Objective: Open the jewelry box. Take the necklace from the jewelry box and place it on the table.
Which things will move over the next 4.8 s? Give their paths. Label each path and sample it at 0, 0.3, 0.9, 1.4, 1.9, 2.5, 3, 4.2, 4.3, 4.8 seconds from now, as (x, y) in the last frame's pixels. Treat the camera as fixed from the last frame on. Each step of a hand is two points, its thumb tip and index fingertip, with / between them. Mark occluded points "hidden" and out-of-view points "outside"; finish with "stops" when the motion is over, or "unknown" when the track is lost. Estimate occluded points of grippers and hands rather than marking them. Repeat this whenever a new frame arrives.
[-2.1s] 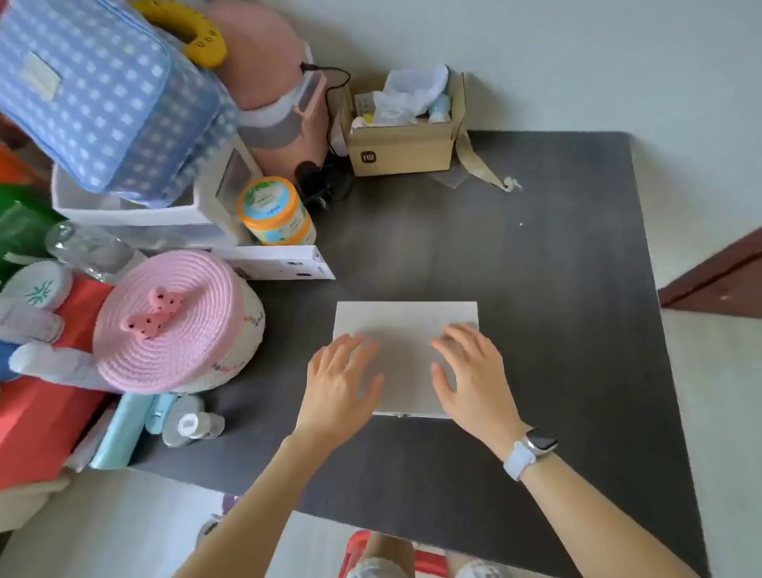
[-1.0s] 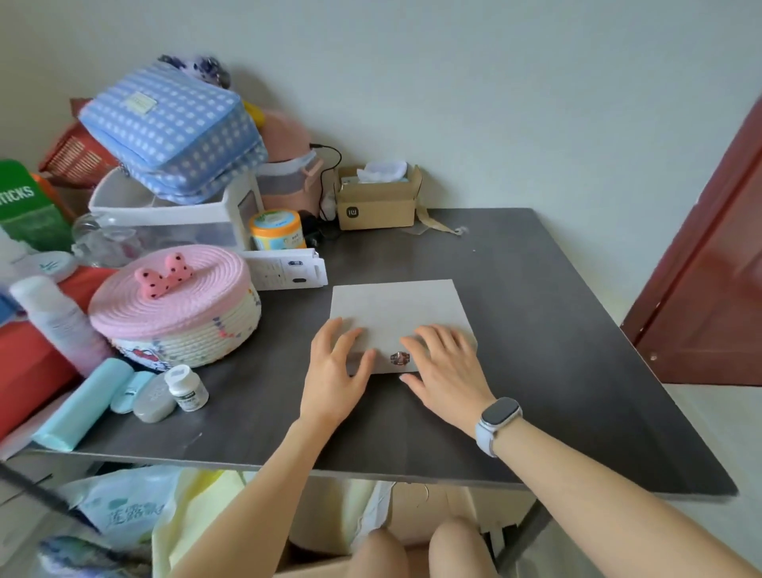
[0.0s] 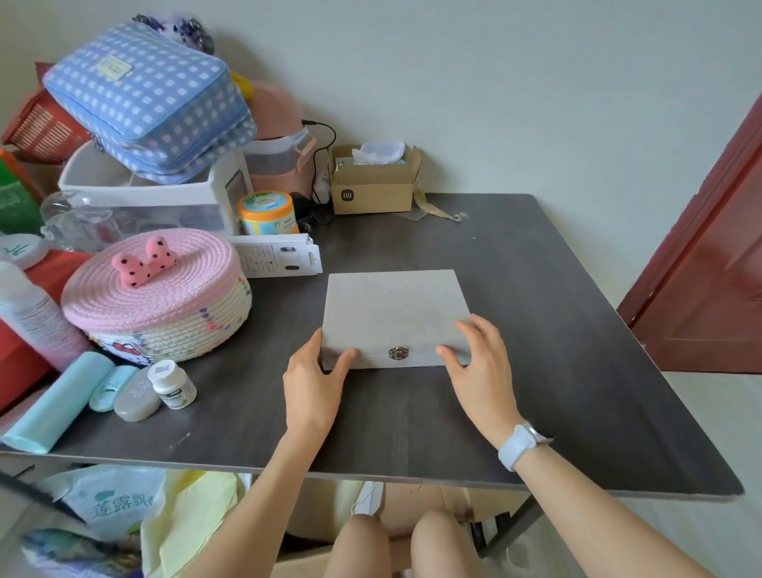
gray jewelry box: (394, 317) (395, 321) (396, 285) stops
silver heart pendant necklace: hidden hidden (353, 208) (353, 208) (353, 208) (349, 204) (353, 204) (480, 297) (496, 334) (523, 364)
left hand: (350, 348)/(315, 323) (346, 309)/(313, 287) (342, 192)/(325, 173) (329, 192)/(327, 174) (333, 225)/(329, 204) (336, 232)/(332, 218) (338, 238)/(332, 217) (474, 317)/(484, 324) (483, 348)/(495, 355) (506, 296)/(521, 304)
right hand: (442, 347)/(455, 322) (444, 310)/(455, 293) (453, 203)/(451, 182) (439, 198)/(432, 182) (357, 205)/(364, 207) (358, 209)/(359, 213) (361, 206)/(363, 212) (516, 227)/(517, 229) (534, 283)/(534, 284) (585, 345)/(566, 335)

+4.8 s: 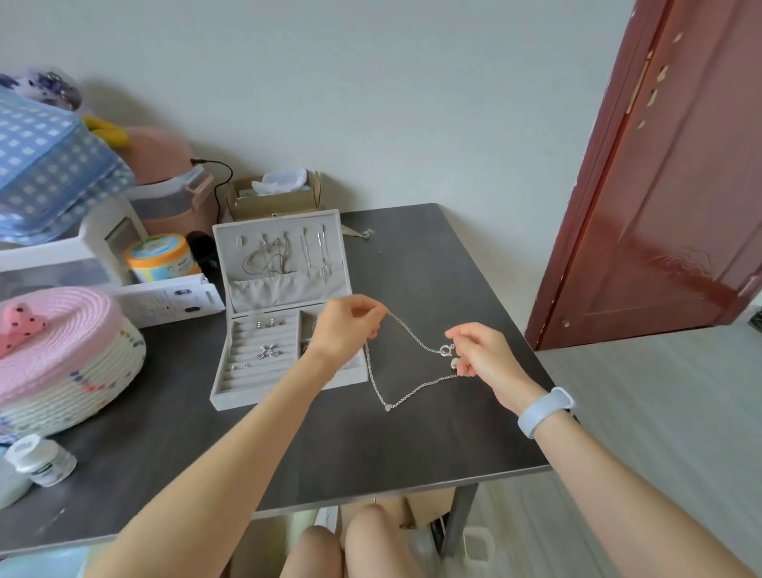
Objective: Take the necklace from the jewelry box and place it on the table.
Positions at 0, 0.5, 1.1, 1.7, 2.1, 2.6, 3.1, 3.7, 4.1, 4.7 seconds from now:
silver heart pendant necklace: (411, 369) (406, 339) (407, 327) (404, 324) (401, 312) stops
thin silver chain necklace: (264, 245) (264, 245) (264, 245) (264, 245) (264, 245) (264, 244) (264, 242) (240, 195) (250, 180) (472, 337)
left hand: (378, 310)/(388, 316) (374, 265)/(378, 266) (416, 319)/(399, 300) (404, 313)/(402, 290) (350, 305)/(352, 290) (226, 265)/(226, 234) (227, 235)/(228, 222) (215, 232)/(213, 207) (258, 222)/(254, 191) (445, 384)/(451, 374)
right hand: (462, 342)/(445, 336) (454, 335)/(429, 332) (434, 350)/(434, 349) (438, 376)/(419, 368) (413, 346)/(406, 322) (285, 246)/(281, 239) (265, 237)/(269, 248) (235, 163)/(232, 167) (252, 125)/(246, 129) (490, 283)/(482, 274)

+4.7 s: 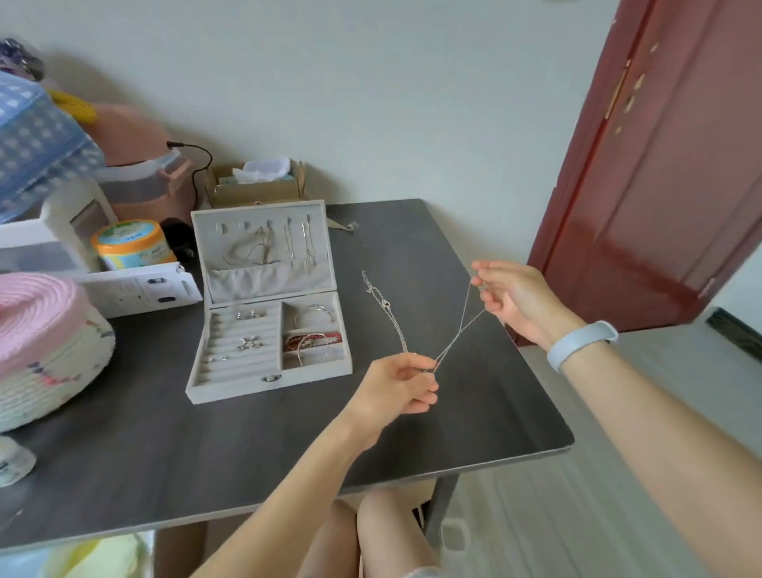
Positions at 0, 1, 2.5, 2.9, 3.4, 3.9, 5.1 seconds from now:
thin silver chain necklace: (460, 331) (429, 310) (409, 304) stops
cord necklace with white disc pendant: (251, 248) (251, 248) (251, 248) (256, 242) (254, 189) (383, 269) (445, 321)
left hand: (432, 378)/(438, 367) (430, 358)/(428, 341) (220, 232)/(217, 212) (220, 238)/(219, 219) (237, 200)/(225, 171) (374, 282)/(384, 277) (441, 348)/(431, 351)
right hand: (478, 277)/(470, 268) (432, 290)/(418, 281) (258, 223)/(278, 226) (270, 221)/(269, 229) (260, 148)/(256, 149) (397, 230)/(381, 221) (454, 281)/(447, 282)

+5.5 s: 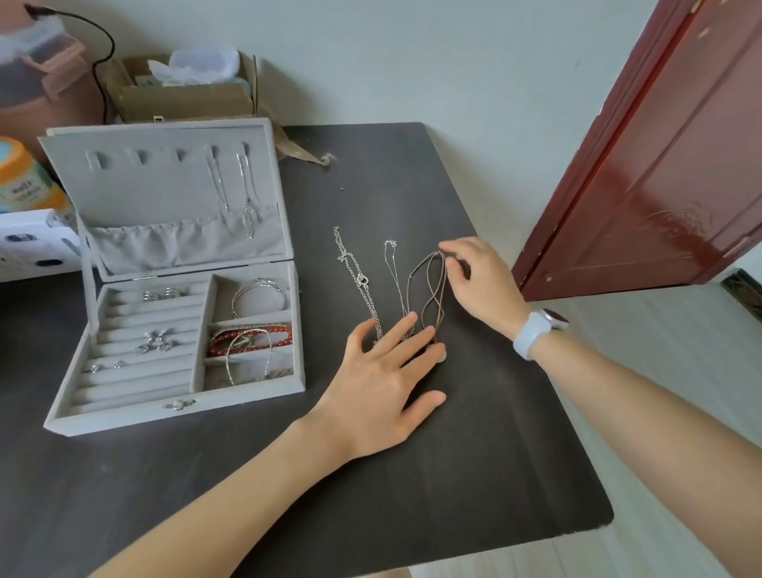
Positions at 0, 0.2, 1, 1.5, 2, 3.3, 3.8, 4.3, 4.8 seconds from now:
cord necklace with white disc pendant: (429, 292) (424, 290) (414, 279) stops
fine silver necklace with small charm: (217, 180) (217, 180) (217, 180) (217, 180) (213, 165) (225, 181) (429, 293) (333, 445) (317, 370)
left hand: (438, 390)/(434, 355) (444, 390)/(437, 351) (381, 345)/(379, 316) (150, 177)/(142, 142) (129, 152)/(129, 135) (256, 273)/(265, 228) (409, 379)/(436, 406) (328, 369)/(306, 421) (261, 300)/(267, 356)
right hand: (451, 256)/(441, 243) (435, 284)/(427, 256) (411, 239)/(398, 218) (259, 172)/(252, 171) (214, 157)/(222, 162) (201, 90)/(187, 88) (445, 202)/(443, 177) (415, 396)/(378, 384) (316, 401)/(279, 410)

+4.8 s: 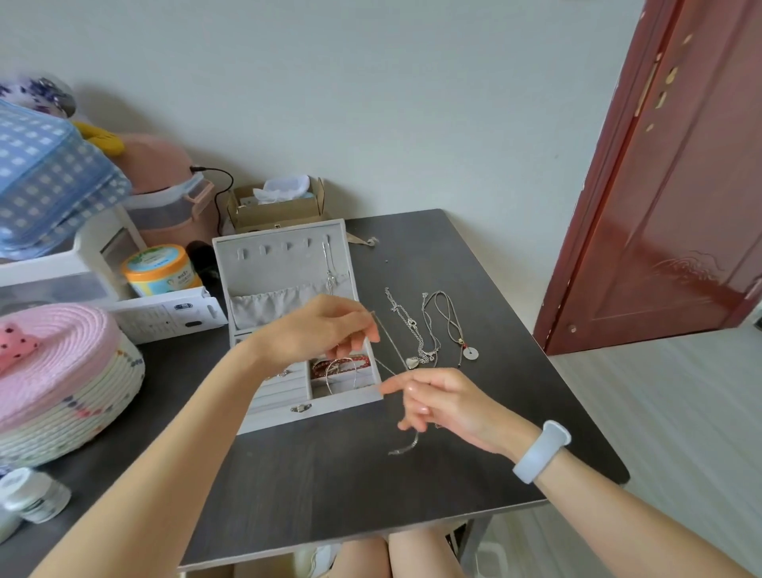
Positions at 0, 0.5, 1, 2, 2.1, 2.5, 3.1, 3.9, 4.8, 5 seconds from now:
fine silver necklace with small charm: (399, 364) (476, 352) (496, 326) (479, 317) (476, 314) (432, 274) stops
left hand: (369, 316)/(378, 344) (416, 361)/(426, 359) (489, 367)/(508, 361) (495, 371)/(495, 357) (494, 372)/(497, 358) (481, 357)/(488, 341) (294, 260)/(288, 227) (271, 263)/(270, 228) (283, 273)/(267, 229) (282, 272)/(266, 230)
right hand: (399, 385)/(377, 391) (522, 339)/(501, 333) (498, 289)/(490, 287) (471, 291)/(466, 278) (465, 287)/(457, 274) (476, 280)/(468, 262) (361, 251)/(356, 243) (337, 221)/(337, 228) (333, 257)/(334, 257) (330, 220)/(331, 225)

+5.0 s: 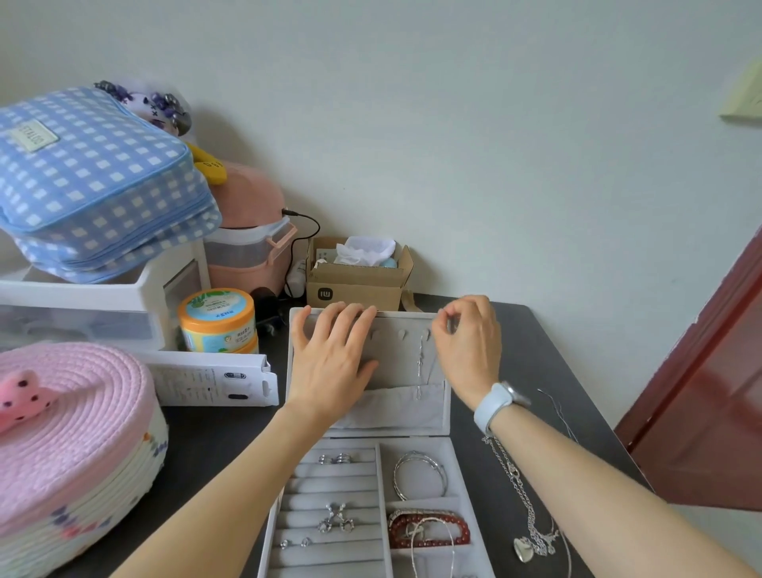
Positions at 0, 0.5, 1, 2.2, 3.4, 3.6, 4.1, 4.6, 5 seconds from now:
silver necklace with oval pendant: (425, 355) (454, 296) (587, 486) (591, 466) (631, 510) (640, 516) (637, 500) stops
left hand: (365, 364)/(363, 310) (377, 349)/(377, 312) (593, 450)/(617, 459) (518, 366)/(532, 375) (608, 426)/(601, 410) (628, 480)/(613, 448) (623, 471)/(612, 436) (521, 523)/(511, 485) (299, 505)/(304, 470)
right hand: (442, 317)/(443, 322) (479, 239)/(473, 249) (601, 334)/(617, 357) (669, 559)/(643, 559) (666, 540)/(658, 526) (683, 564)/(660, 545) outside/(671, 527) outside/(618, 537) (442, 527)/(430, 502)

